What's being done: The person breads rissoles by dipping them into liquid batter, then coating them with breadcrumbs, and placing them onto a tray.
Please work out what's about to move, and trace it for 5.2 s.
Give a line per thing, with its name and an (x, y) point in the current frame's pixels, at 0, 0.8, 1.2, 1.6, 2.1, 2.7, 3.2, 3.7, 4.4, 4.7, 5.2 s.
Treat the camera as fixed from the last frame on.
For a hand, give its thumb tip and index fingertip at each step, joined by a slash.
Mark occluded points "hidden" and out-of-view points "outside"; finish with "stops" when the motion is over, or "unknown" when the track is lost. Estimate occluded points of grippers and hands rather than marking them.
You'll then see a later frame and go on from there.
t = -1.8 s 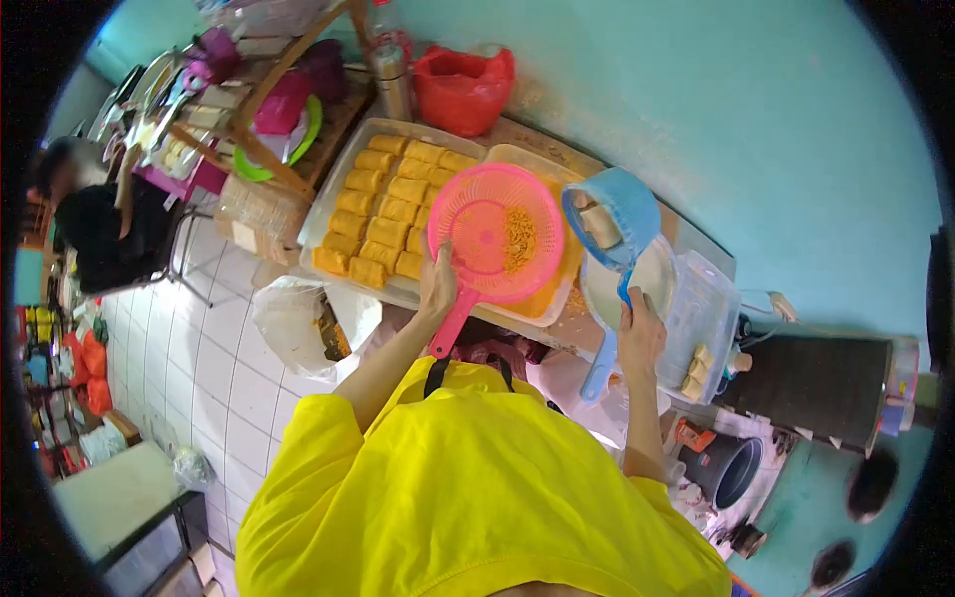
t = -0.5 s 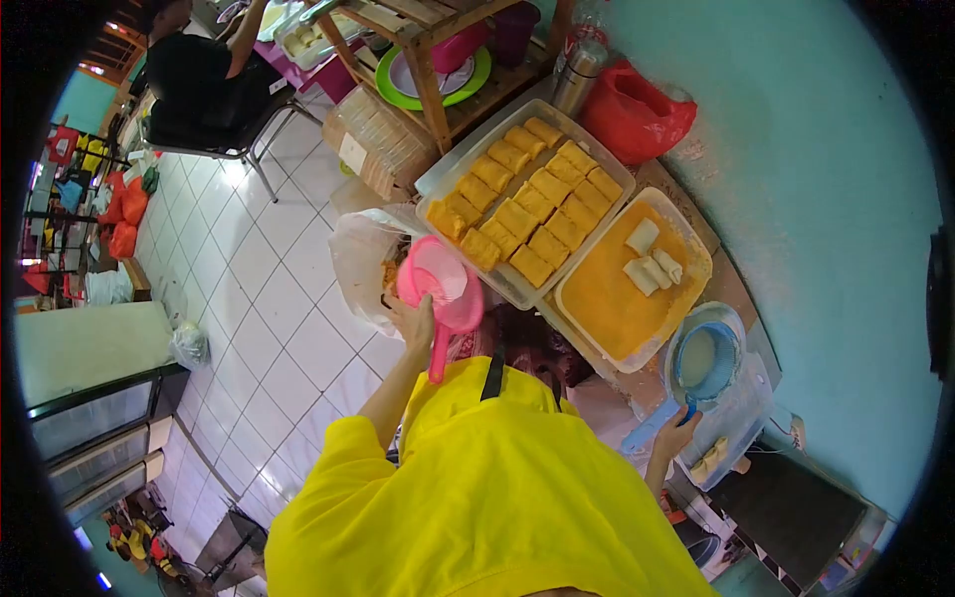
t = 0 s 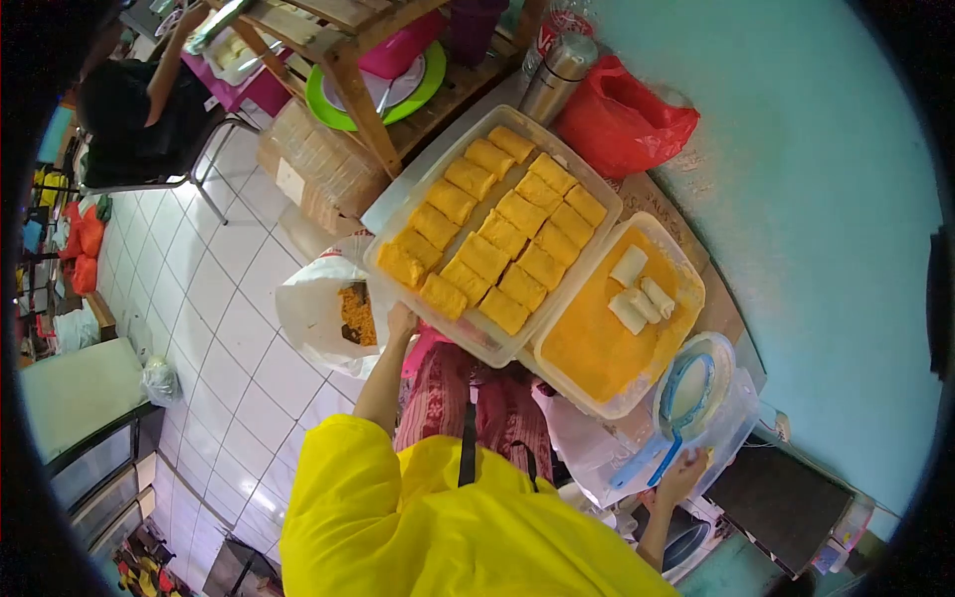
rissole: (627, 312) (627, 312) (627, 312) (626, 312) (603, 338) (600, 349) (596, 359) (591, 330) (487, 333) (490, 335) (497, 338)
left hand: (420, 307)/(412, 299) (430, 341)/(430, 352) (595, 325)/(571, 316) (631, 309)/(594, 293) (603, 348)/(600, 317) (615, 316)/(608, 306) (586, 378)/(590, 334) (600, 354)/(592, 316) (488, 334)/(479, 302) (566, 339)/(564, 307) (632, 325)/(620, 289)
right hand: (689, 451)/(699, 448) (695, 450)/(713, 439) (719, 459)/(739, 448) (727, 469)/(745, 460) (696, 472)/(717, 464) (677, 484)/(696, 476) (680, 464)/(698, 457) (685, 456)/(704, 446) (674, 453)/(693, 441) (677, 457)/(696, 446) (672, 473)/(687, 465)

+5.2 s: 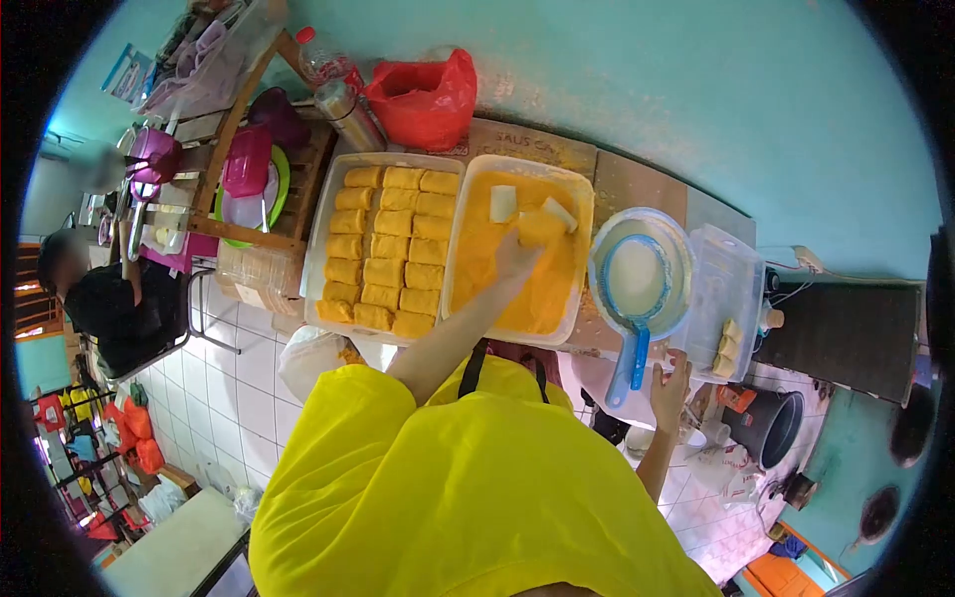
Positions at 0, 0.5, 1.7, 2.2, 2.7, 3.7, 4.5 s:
rissole: (539, 222) (539, 222) (503, 302) (385, 226) (424, 177) (434, 178) (434, 178)
rissole: (503, 203) (503, 203) (503, 203) (503, 203) (503, 203) (513, 212) (494, 242)
left hand: (540, 251)/(516, 227) (536, 264)/(524, 244) (500, 321)/(509, 299) (404, 223)/(401, 211) (434, 167)/(423, 163) (523, 231)/(501, 204) (502, 254)/(491, 226)
right hand: (659, 367)/(671, 352) (663, 378)/(676, 361) (644, 369)/(652, 352) (651, 351)/(657, 337) (654, 373)/(663, 356) (665, 383)/(671, 369) (721, 342)/(728, 331)

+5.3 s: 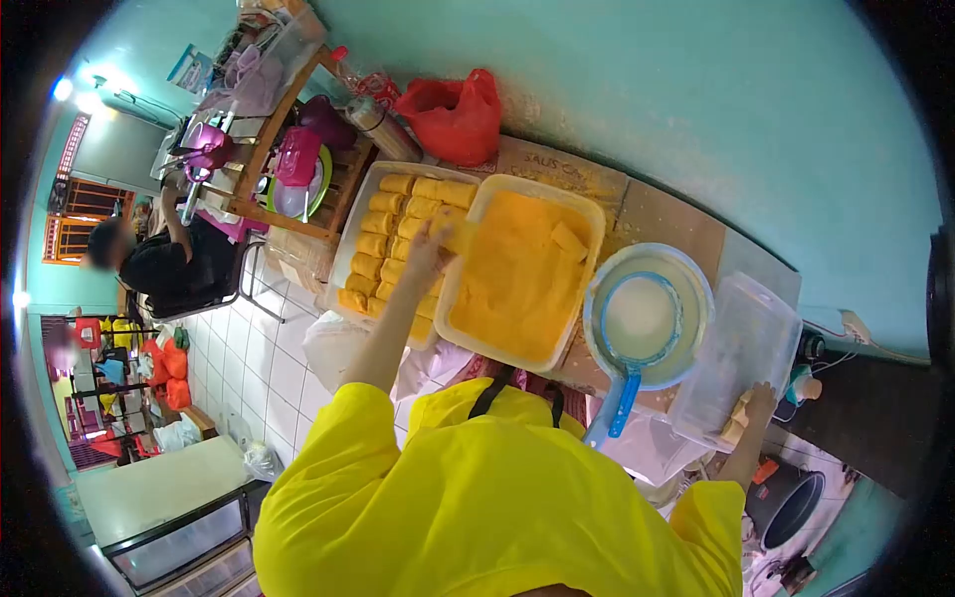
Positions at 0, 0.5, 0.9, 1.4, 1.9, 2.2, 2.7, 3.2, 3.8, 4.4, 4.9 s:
rissole: (448, 228) (429, 191) stops
rissole: (569, 242) (569, 242) (569, 242) (562, 240) (527, 265) (529, 254) (527, 270) (518, 281) (427, 220) hidden hidden
rissole: (749, 397) (753, 361) (632, 317) (627, 319) (623, 322) (623, 322) hidden hidden hidden hidden hidden
rissole: (739, 414) (739, 414) (739, 414) (739, 411) (739, 408) (738, 415) (748, 396) (726, 365) (681, 338) (640, 303) hidden
left hand: (447, 227)/(448, 215) (440, 197)/(432, 182) (529, 279)/(514, 259) (558, 267)/(574, 238) (551, 240)/(542, 218) (543, 255)/(543, 241) (524, 282)/(529, 250) (516, 292)/(530, 271) (436, 220)/(425, 209) (467, 238)/(464, 234) (531, 337)/(538, 332)
right hand: (752, 400)/(757, 388) (752, 371)/(764, 356) (636, 326)/(640, 306) (734, 388)/(743, 378) (739, 413)/(746, 396) (741, 416)/(750, 398) (748, 400)/(757, 394) (726, 373)/(734, 360) (682, 346)/(692, 328) (644, 311)/(654, 295) (727, 419)/(740, 408)

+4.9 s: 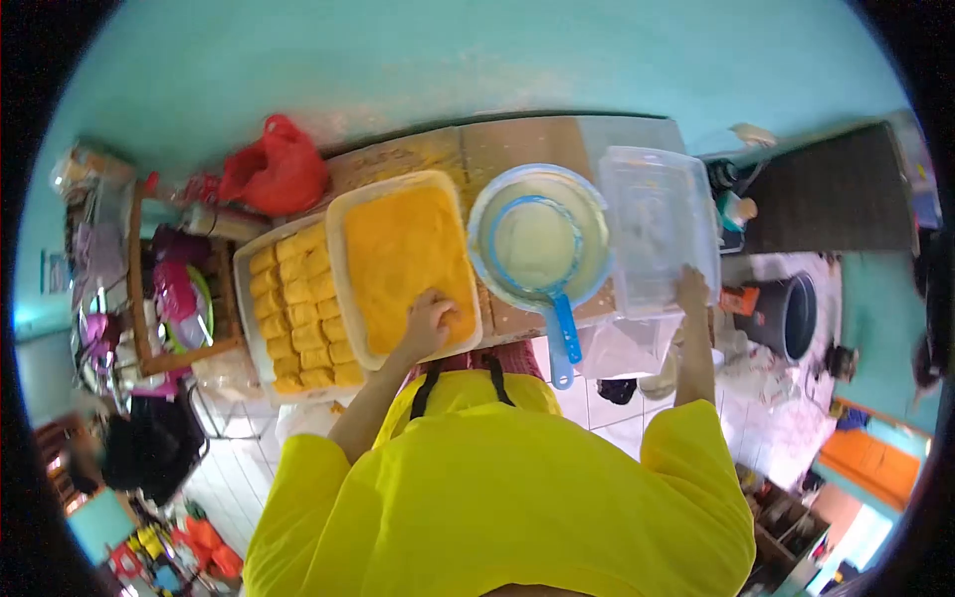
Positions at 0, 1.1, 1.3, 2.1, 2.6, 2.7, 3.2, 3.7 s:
rissole: (686, 287) (560, 242) hidden hidden hidden hidden hidden hidden
left hand: (447, 322)/(451, 313) (397, 270)/(395, 264) (395, 276)/(398, 261) (436, 299)/(421, 253) unknown
right hand: (679, 281)/(685, 264) (557, 251)/(565, 236) (563, 303)/(581, 292) (560, 310)/(573, 300) (559, 309)/(574, 294) (562, 309)/(576, 296) (557, 308)/(566, 297) (552, 342)/(562, 340)

